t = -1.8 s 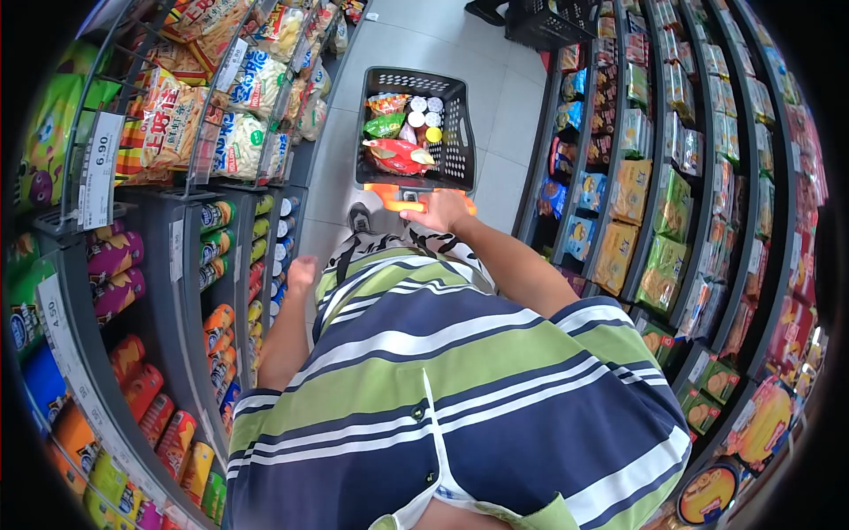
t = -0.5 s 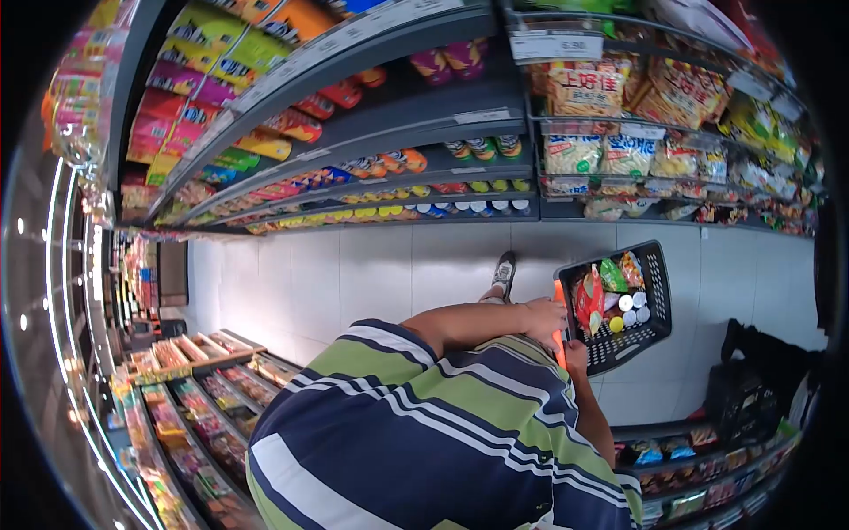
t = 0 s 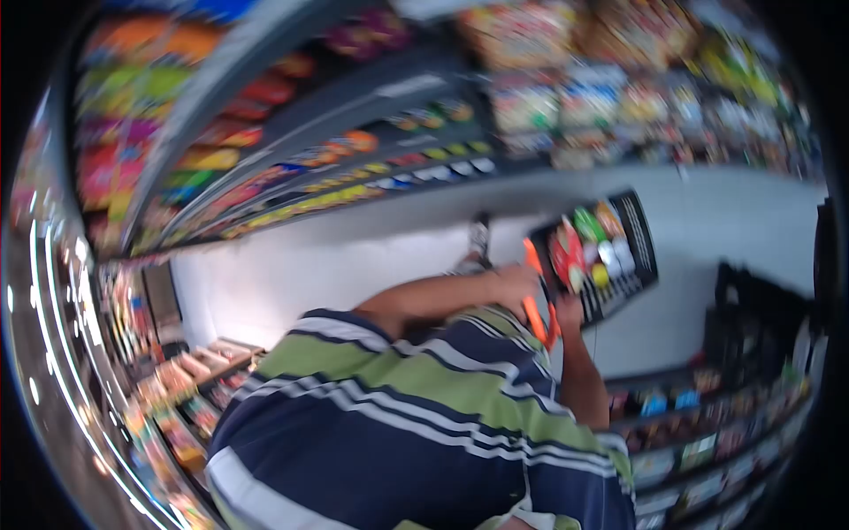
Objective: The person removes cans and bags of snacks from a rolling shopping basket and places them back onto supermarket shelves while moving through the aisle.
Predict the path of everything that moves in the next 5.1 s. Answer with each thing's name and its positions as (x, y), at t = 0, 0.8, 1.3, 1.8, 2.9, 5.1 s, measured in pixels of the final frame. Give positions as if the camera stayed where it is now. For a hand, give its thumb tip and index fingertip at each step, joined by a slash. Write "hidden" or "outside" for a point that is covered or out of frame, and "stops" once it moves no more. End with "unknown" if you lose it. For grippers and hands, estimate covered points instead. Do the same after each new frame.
black rolling shopping basket with orange handle: (592, 261) (563, 274) (562, 265) (567, 262) (573, 256) (573, 256)
yellow chip can: (600, 276) (603, 267) (606, 257) (529, 317) (211, 241) (197, 168)
left hand: (521, 319)/(529, 296) (531, 290)/(534, 289) (516, 328)/(522, 321) (472, 348)/(491, 339) (230, 240)/(211, 234) (196, 169)/(178, 157)
right hand: (558, 293)/(561, 299) (595, 268)/(605, 270) (595, 266)/(608, 269) (554, 354)/(577, 354) (307, 313)/(309, 284) unknown

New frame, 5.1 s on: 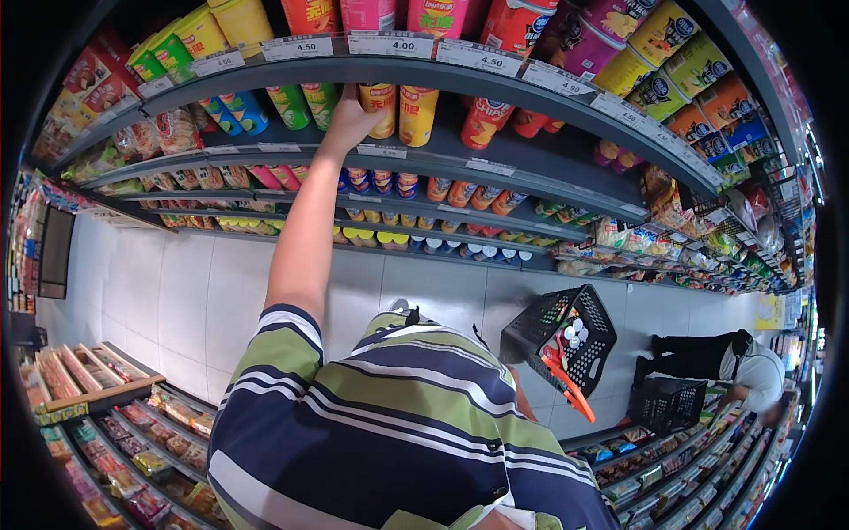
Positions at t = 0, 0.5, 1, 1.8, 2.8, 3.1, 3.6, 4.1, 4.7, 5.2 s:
left hand: (391, 109)/(367, 70) (394, 113)/(362, 78) (425, 123)/(400, 119) (432, 131)/(405, 124) (386, 341)/(384, 344) (406, 346)/(404, 347) (436, 348)/(430, 346) (459, 321)/(453, 323) (495, 295)/(490, 297) (491, 291)/(487, 293)

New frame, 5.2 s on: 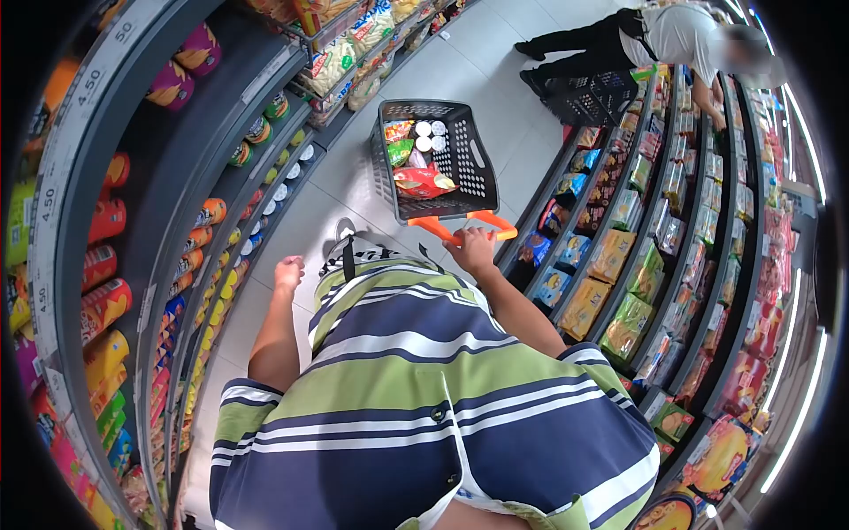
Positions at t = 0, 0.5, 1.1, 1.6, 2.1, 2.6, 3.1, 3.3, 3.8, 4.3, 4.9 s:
black rolling shopping basket with orange handle: (434, 162) (436, 157) (431, 145) (426, 140) (431, 139) (436, 134) (436, 133) (435, 127) (437, 129) (440, 129) (436, 135)
left hand: (299, 257)/(301, 259) (302, 282)/(304, 284) (358, 268)/(358, 270) (357, 283)/(355, 284) (363, 274)/(364, 275) (369, 278)/(371, 280) (365, 288)/(366, 288) (357, 282)/(357, 283) (341, 278)/(342, 280) (421, 185)/(413, 179) (457, 196)/(455, 189)
right hand: (445, 245)/(458, 236) (441, 241)/(453, 229) (446, 212)/(455, 206) (456, 191)/(458, 186) (484, 193)/(486, 202) (480, 188)/(483, 203) (483, 176)/(485, 192) (487, 166)/(488, 178) (484, 180)/(488, 191) (476, 181)/(480, 189) (482, 167)/(484, 178)

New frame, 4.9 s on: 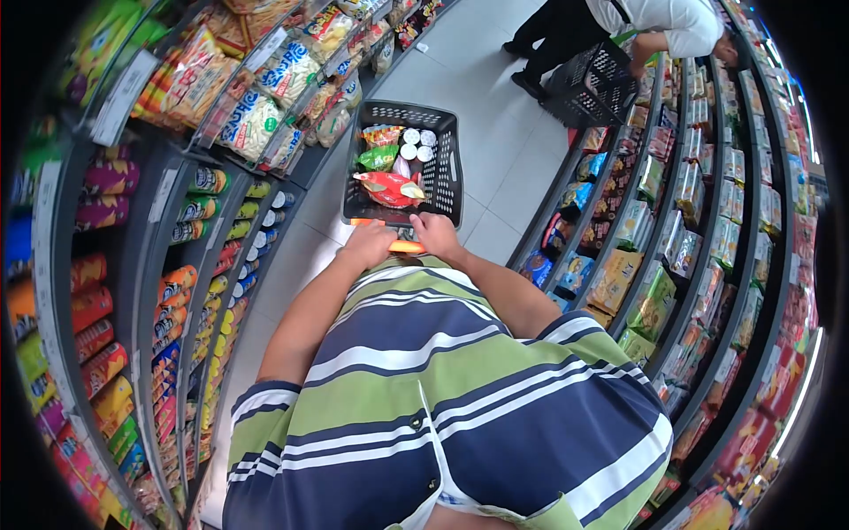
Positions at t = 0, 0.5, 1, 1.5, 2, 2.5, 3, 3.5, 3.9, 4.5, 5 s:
black rolling shopping basket with orange handle: (405, 166) (405, 162) (393, 159) (394, 156) (394, 156) (394, 155) (392, 156) stops
left hand: (388, 253)/(388, 245) (405, 244)/(402, 238) (404, 243)/(406, 230) (404, 236)/(405, 228) (408, 233)/(406, 228) (412, 231)/(408, 230) (413, 231)/(414, 226) (421, 242)/(424, 230) (424, 255)/(427, 242) (428, 251)/(431, 235) (432, 268)/(436, 250)
right hand: (413, 218)/(421, 228) (408, 213)/(411, 214) (409, 140)/(425, 128) (401, 139)/(420, 125) (403, 140)/(419, 128) (405, 142)/(421, 132) (396, 138)/(395, 119) (384, 134)/(378, 120) (387, 128)/(379, 119) (398, 128)/(388, 114) (392, 129)/(381, 113)

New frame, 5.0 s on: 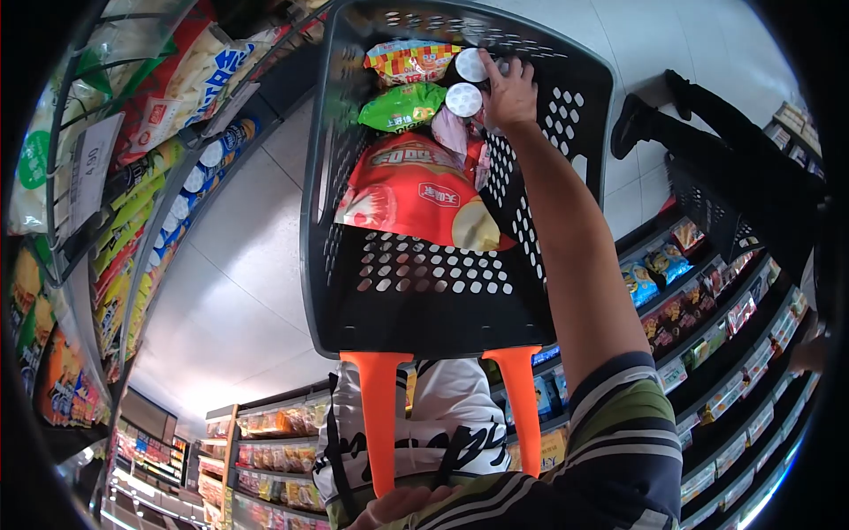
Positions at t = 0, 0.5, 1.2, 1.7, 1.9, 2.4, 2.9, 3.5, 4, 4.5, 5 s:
black rolling shopping basket with orange handle: (448, 185) (452, 182) (453, 183) (460, 196) (477, 253) (411, 317) stops
purple chip can with white lid: (471, 65) (462, 63) (472, 67) (555, 91) (719, 256) hidden outside outside hidden hidden hidden
purple chip can with white lid: hidden hidden hidden (539, 133) (623, 327) hidden outside outside hidden hidden hidden
left hand: (425, 501)/(443, 484) (395, 510)/(405, 497) (424, 499)/(434, 484) (460, 508)/(459, 493) outside/(438, 525) unknown
right hand: (486, 91)/(481, 51) (444, 75)/(475, 49) (459, 82)/(488, 59) (561, 143)/(620, 104) (738, 357)/(740, 245) unknown

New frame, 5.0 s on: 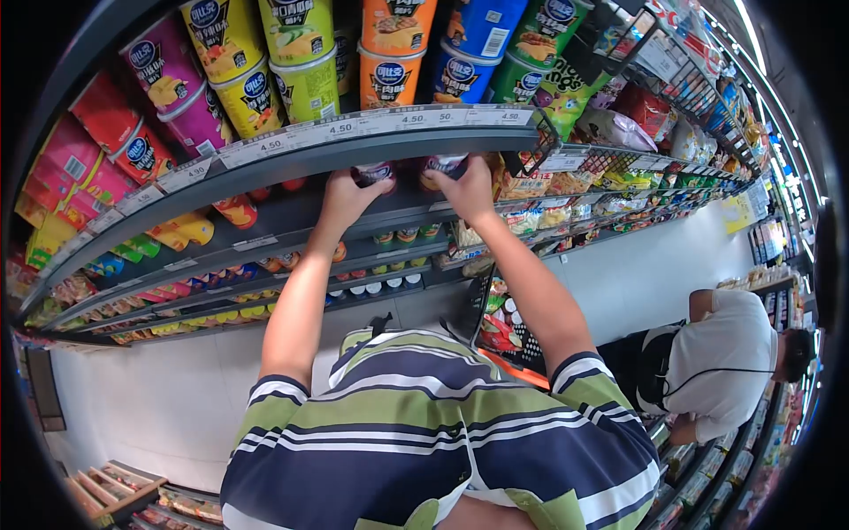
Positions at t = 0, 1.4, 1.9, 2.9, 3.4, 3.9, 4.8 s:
black rolling shopping basket with orange handle: (507, 325) (507, 325) (507, 325) (525, 322) (532, 325) (548, 328) (542, 332)
purple chip can with white lid: (373, 171) (404, 164) (408, 164) (423, 168) stops
left hand: (387, 183)/(368, 154) (416, 182)/(391, 149) (419, 180)/(394, 151) (377, 287)/(378, 285) (334, 348)/(332, 352) (364, 344)/(366, 345) (339, 381)/(339, 382)
right hand: (432, 174)/(452, 147) (432, 176)/(447, 144) (431, 177)/(444, 149) (499, 376)/(509, 368) (504, 376)/(513, 384) (512, 322)/(516, 332) (505, 344)/(508, 346)

